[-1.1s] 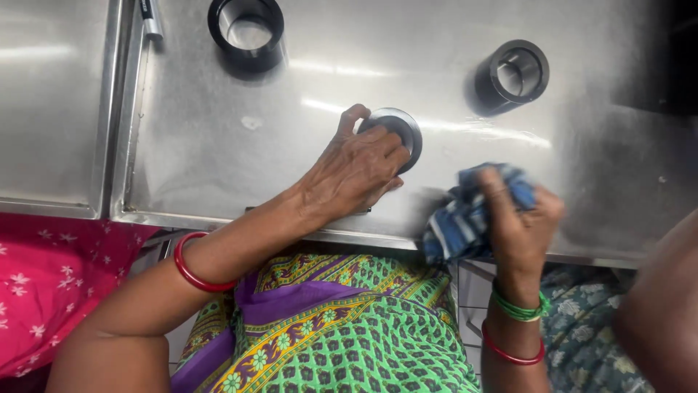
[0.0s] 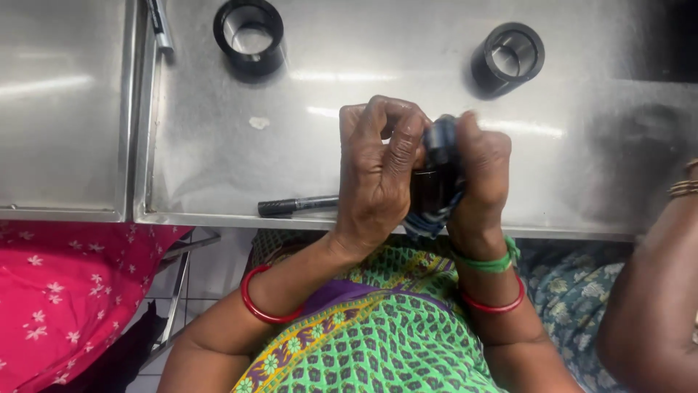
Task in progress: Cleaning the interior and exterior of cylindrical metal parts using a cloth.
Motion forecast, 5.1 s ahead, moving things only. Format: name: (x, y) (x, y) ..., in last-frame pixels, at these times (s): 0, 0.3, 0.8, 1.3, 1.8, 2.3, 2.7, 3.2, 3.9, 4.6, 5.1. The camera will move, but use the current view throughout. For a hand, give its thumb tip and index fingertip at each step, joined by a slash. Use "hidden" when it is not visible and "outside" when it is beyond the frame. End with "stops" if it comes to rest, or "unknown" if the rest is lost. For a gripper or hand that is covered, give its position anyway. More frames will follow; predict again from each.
blue striped cloth: (440, 175) (432, 187) (427, 191) (528, 112) (465, 160) (478, 152) (447, 205) (454, 190) (468, 163) (432, 162) (433, 163)
black metal cylindrical ring: (430, 186) (430, 166) (402, 160) (338, 118) (311, 101) stops
black metal cylindrical ring: (508, 58) (508, 58) (508, 58) (527, 71) (428, 140) (441, 149) (434, 153) (436, 151) (444, 193) (457, 189) (467, 195)
left hand: (411, 117)/(424, 126) (384, 108)/(416, 119) (363, 89)/(411, 114) (359, 153)/(334, 142) (371, 148)/(359, 104) (394, 176)/(390, 112) (393, 170)/(404, 114) (406, 162)/(437, 125) (445, 169)/(461, 171) (461, 187)/(454, 199) (466, 208)/(465, 201)
right hand: (474, 120)/(433, 146) (496, 130)/(445, 136) (460, 110)/(433, 137) (513, 123)/(519, 100) (462, 167)/(457, 147) (486, 167)/(465, 144) (455, 218)/(440, 209) (461, 211)/(442, 196) (426, 185)/(452, 164) (470, 143)/(448, 139) (466, 151)/(452, 138)

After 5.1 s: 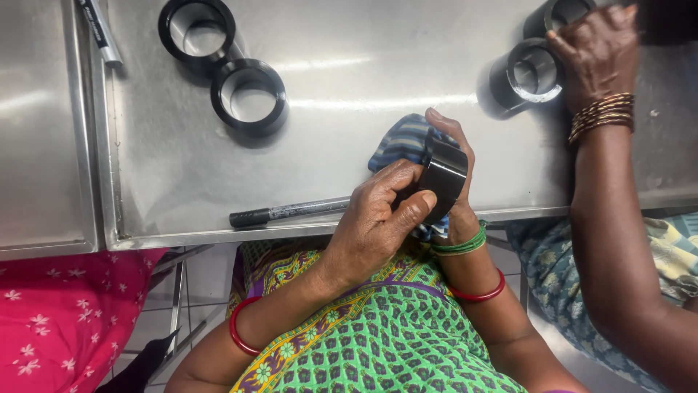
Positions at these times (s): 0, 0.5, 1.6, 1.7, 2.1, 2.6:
blue striped cloth: (406, 148) (413, 151) (413, 147) (438, 149) (425, 141) (436, 62)
black metal cylindrical ring: (441, 179) (435, 186) (423, 183) (407, 187) (414, 181) (411, 116)
left hand: (432, 194)/(433, 187) (417, 201)/(428, 202) (412, 215)/(429, 189) (413, 210)/(425, 181) (437, 222)/(421, 191) (446, 143)/(439, 127)
right hand: (438, 133)/(423, 121) (455, 128)/(415, 137) (452, 129)/(428, 132) (450, 139)/(439, 129) (396, 171)/(399, 148) (408, 93)/(417, 71)

